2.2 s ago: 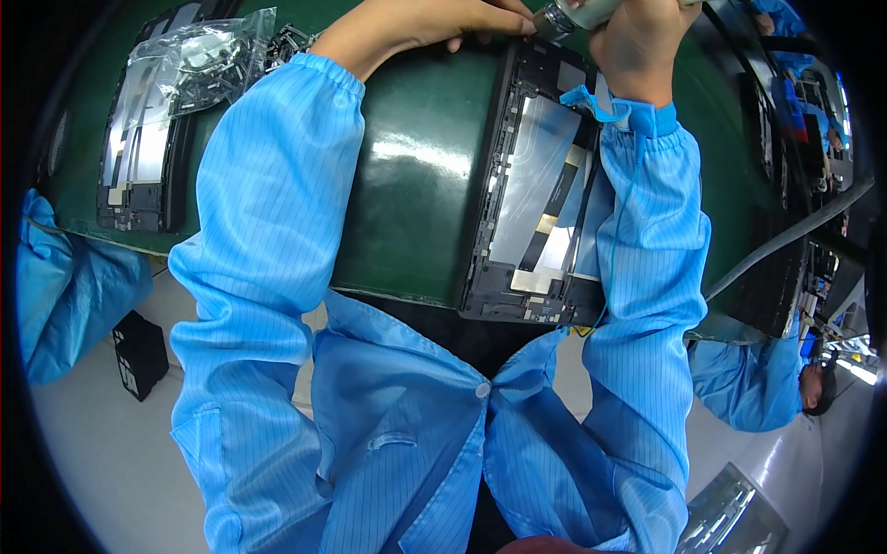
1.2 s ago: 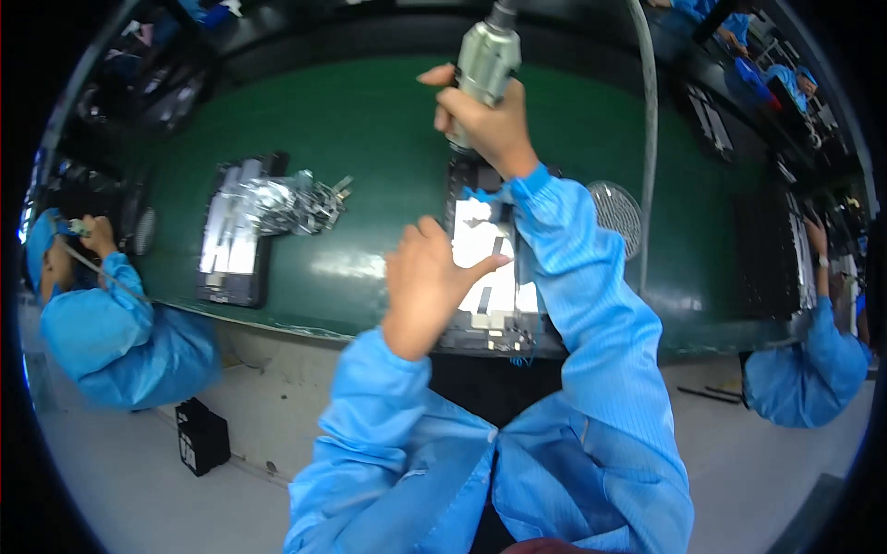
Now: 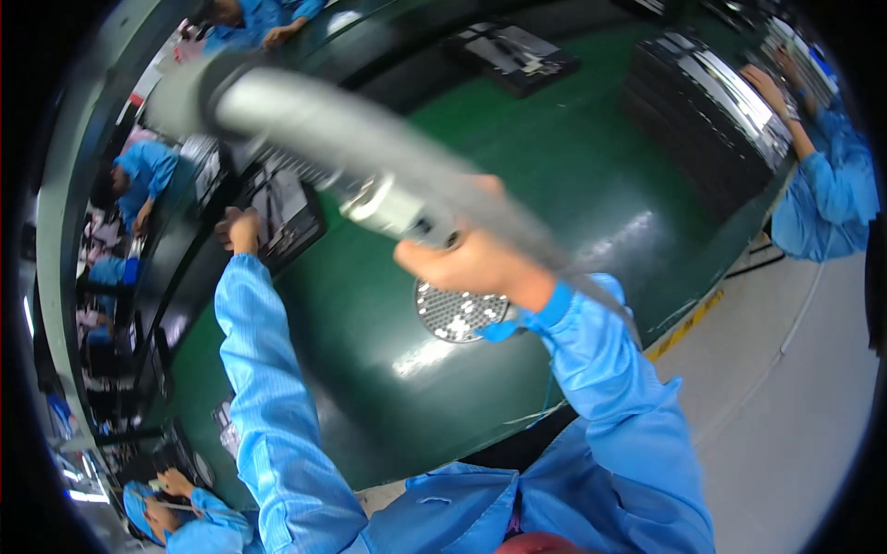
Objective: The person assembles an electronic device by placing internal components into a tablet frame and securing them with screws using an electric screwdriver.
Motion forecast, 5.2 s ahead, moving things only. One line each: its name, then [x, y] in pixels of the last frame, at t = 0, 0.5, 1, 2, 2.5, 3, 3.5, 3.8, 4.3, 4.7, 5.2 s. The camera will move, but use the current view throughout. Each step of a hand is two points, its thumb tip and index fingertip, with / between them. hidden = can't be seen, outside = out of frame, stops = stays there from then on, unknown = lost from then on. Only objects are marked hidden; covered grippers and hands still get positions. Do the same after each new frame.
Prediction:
electric screwdriver: [399, 215] [434, 184] [447, 167] [481, 153] [461, 160] [484, 168] [449, 200] [455, 200] [437, 217] [437, 215] [437, 210]
black tablet frame with silver panels: [281, 208] [187, 479] [187, 479] [187, 479] [187, 479] [187, 479] hidden hidden hidden hidden hidden
black tablet frame with silver panels: [513, 55] [495, 57] [451, 41] [368, 384] stops
small metal bracket: hidden hidden hidden hidden hidden [235, 357] [274, 307] [274, 305] [274, 301] [278, 300] [283, 301]
left hand: [244, 203]/[237, 208] [446, 52]/[435, 69] [410, 44]/[407, 51] [279, 409]/[275, 405] [264, 384]/[255, 380] [241, 365]/[233, 356] [271, 317]/[271, 304] [273, 318]/[271, 304] [275, 318]/[272, 303] [278, 318]/[276, 303] [282, 318]/[281, 303]
right hand: [399, 242]/[390, 207] [455, 207]/[463, 151] [452, 190]/[466, 140] [441, 178]/[424, 158] [425, 194]/[412, 170] [441, 204]/[428, 181] [419, 240]/[396, 217] [417, 221]/[399, 201] [400, 230]/[379, 207] stops

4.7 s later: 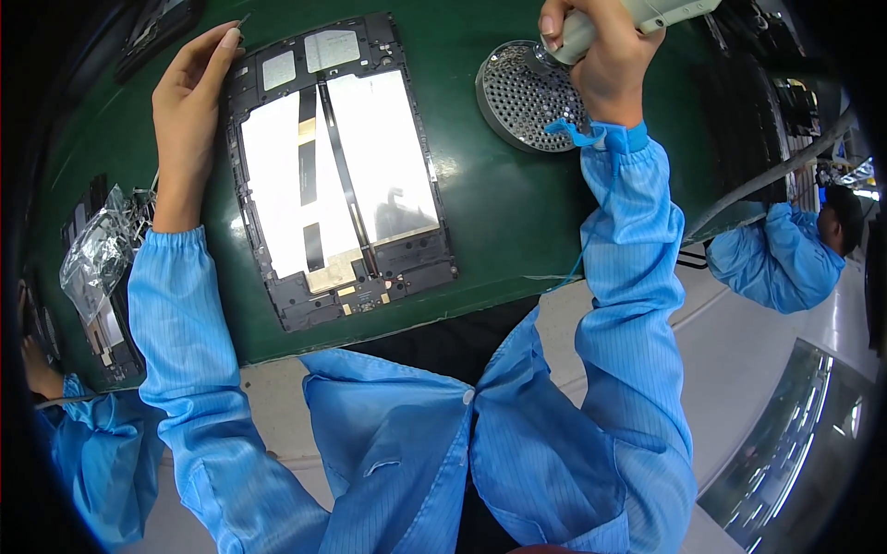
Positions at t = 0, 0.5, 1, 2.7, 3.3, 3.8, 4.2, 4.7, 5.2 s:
electric screwdriver: [638, 14] [646, 12] outside [228, 39] [227, 43] [223, 63] [212, 59] outside outside
black tablet frame with silver panels: [338, 169] [338, 169] [352, 186] [336, 207] [320, 215] [315, 218] [322, 228] [354, 212] [372, 194]
small metal bracket: [243, 21] [249, 23] [258, 37] [264, 75] hidden hidden hidden hidden hidden
left hand: [229, 43]/[234, 28] [234, 44]/[240, 31] [241, 54]/[250, 42] [251, 82]/[259, 85] [247, 85]/[253, 78] [244, 84]/[252, 77] [198, 88]/[209, 79] [364, 216]/[280, 217] [322, 199]/[279, 177]
right hand: outside outside outside outside [177, 3]/outside [171, 5]/[166, 12] [166, 18]/[162, 35] outside [545, 8]/outside

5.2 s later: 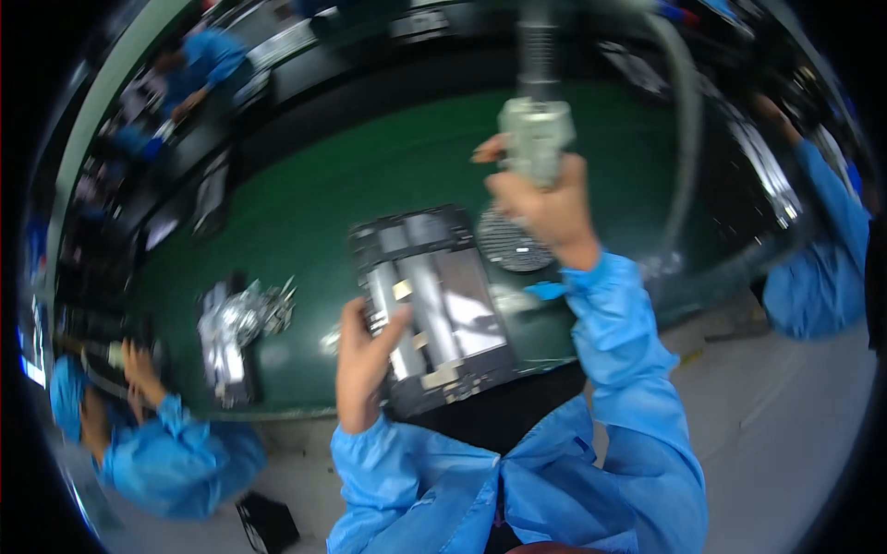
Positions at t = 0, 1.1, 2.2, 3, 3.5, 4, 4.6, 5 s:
electric screwdriver: [536, 143] [520, 172] [551, 123] [561, 126] [554, 126] [549, 122] [601, 129] [612, 130]
black tablet frame with silver panels: [432, 307] [368, 140] [332, 138] stops
left hand: [402, 310]/[376, 296] [412, 104]/[398, 88] [418, 143]/[412, 141] [432, 138]/[433, 148] [430, 137]/[434, 151] [419, 139]/[410, 173] [144, 422]/[139, 348] [131, 325]/[135, 277]
right hand: [499, 177]/[488, 150] [520, 182]/[523, 159] [541, 146]/[552, 140] [541, 146]/[545, 122] [533, 147]/[538, 124] [530, 141]/[543, 137] [558, 142]/[555, 124] [575, 137]/[568, 119]

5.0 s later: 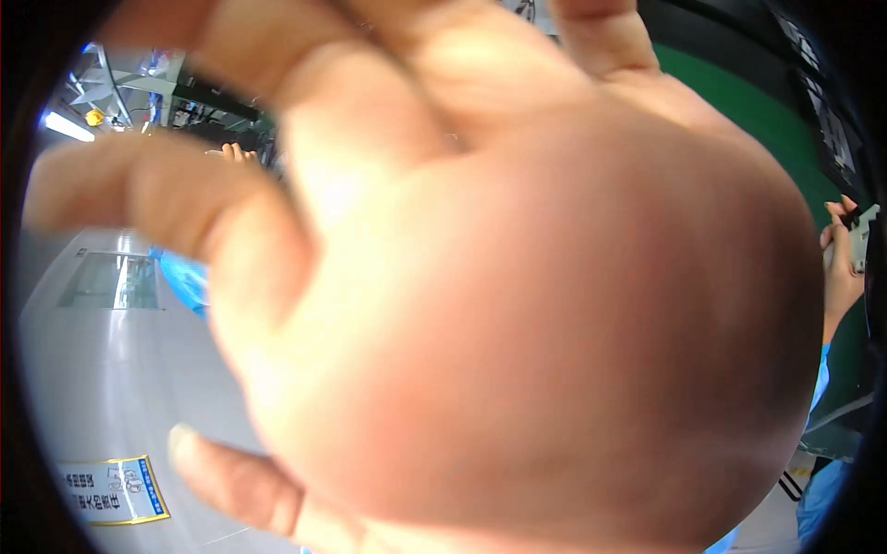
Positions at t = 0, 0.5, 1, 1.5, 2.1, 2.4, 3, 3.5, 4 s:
electric screwdriver: [862, 238] [869, 235] [869, 261] [870, 253] hidden hidden [863, 246] [857, 246] [845, 227]
black tablet frame with silver panels: hidden hidden [811, 130] [827, 103] [640, 242] [643, 251] stops
small metal bracket: hidden hidden hidden hidden hidden hidden hidden [424, 87] [587, 93]
left hand: [250, 102]/[313, 11] [762, 13]/[772, 45] [810, 153]/[786, 122] [811, 75]/[794, 58] [596, 259]/[574, 199] [515, 184]/[504, 159] [448, 135]/[442, 131] [417, 95]/[415, 83] [575, 97]/[575, 85]
right hand: [836, 215]/[836, 192] [842, 213]/[846, 201] [857, 248]/[869, 240] [851, 237]/[858, 234] [838, 200]/[839, 191] [843, 212]/[844, 198] [839, 225]/[839, 194] [835, 220]/[834, 188] [814, 202]/[813, 170]

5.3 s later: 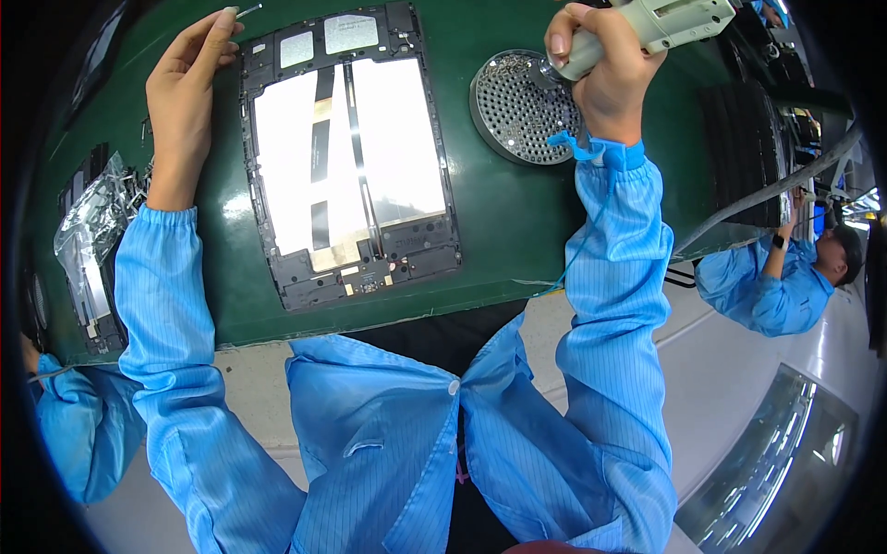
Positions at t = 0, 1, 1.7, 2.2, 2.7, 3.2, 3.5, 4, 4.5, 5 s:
electric screwdriver: [651, 28] outside outside [279, 8] [276, 13] [275, 19] [268, 39] outside [687, 14] [682, 19]
black tablet frame with silver panels: [348, 155] [381, 184] [380, 182] [375, 186] [369, 190] [373, 192] [378, 192] [382, 182] [383, 177] outside
small metal bracket: [248, 11] [279, 41] [306, 57] [292, 57] hidden hidden hidden hidden hidden hidden
left hand: [220, 30]/[225, 18] [257, 52]/[266, 42] [289, 61]/[296, 56] [277, 55]/[291, 63] [277, 54]/[288, 66] [279, 54]/[291, 63] [282, 55]/[291, 65] [289, 73]/[272, 64] [379, 243]/[295, 230] [188, 24]/[189, 29]
right hand: [586, 10]/outside outside outside outside outside outside outside outside outside [624, 9]/outside

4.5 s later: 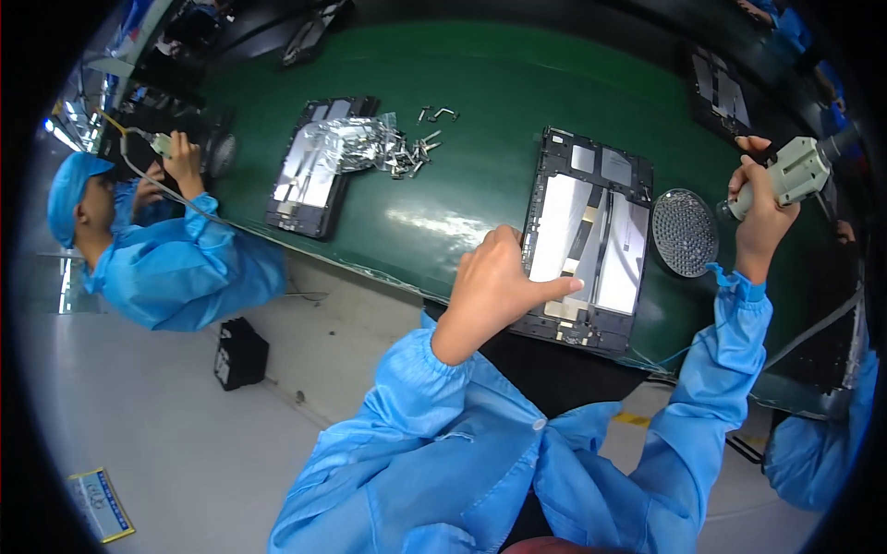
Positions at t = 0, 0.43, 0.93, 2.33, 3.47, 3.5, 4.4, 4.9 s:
electric screwdriver: [790, 173] [790, 177] [786, 188] [787, 171] [775, 200] [773, 199] [760, 200] [761, 202]
black tablet frame with silver panels: [585, 238] [551, 83] [552, 27] [316, 45] hidden hidden hidden hidden
black tablet frame with silver panels: [721, 94] [721, 94] [721, 94] [556, 224] [569, 230] stops
small metal bracket: hidden hidden hidden hidden [476, 49] [483, 57] [477, 63] [482, 70]
left hand: [562, 281]/[510, 245] [498, 70]/[485, 68] outside [516, 224]/[492, 179] [473, 63]/[473, 50] [476, 66]/[476, 54] [477, 75]/[471, 63] [479, 73]/[475, 61]
right hand: [749, 157]/[750, 138] [754, 167]/[758, 149] [756, 166]/[764, 159] [750, 153]/[750, 140] [735, 183]/[738, 147] [734, 183]/[737, 147] [728, 179]/[726, 147] [732, 182]/[733, 161]

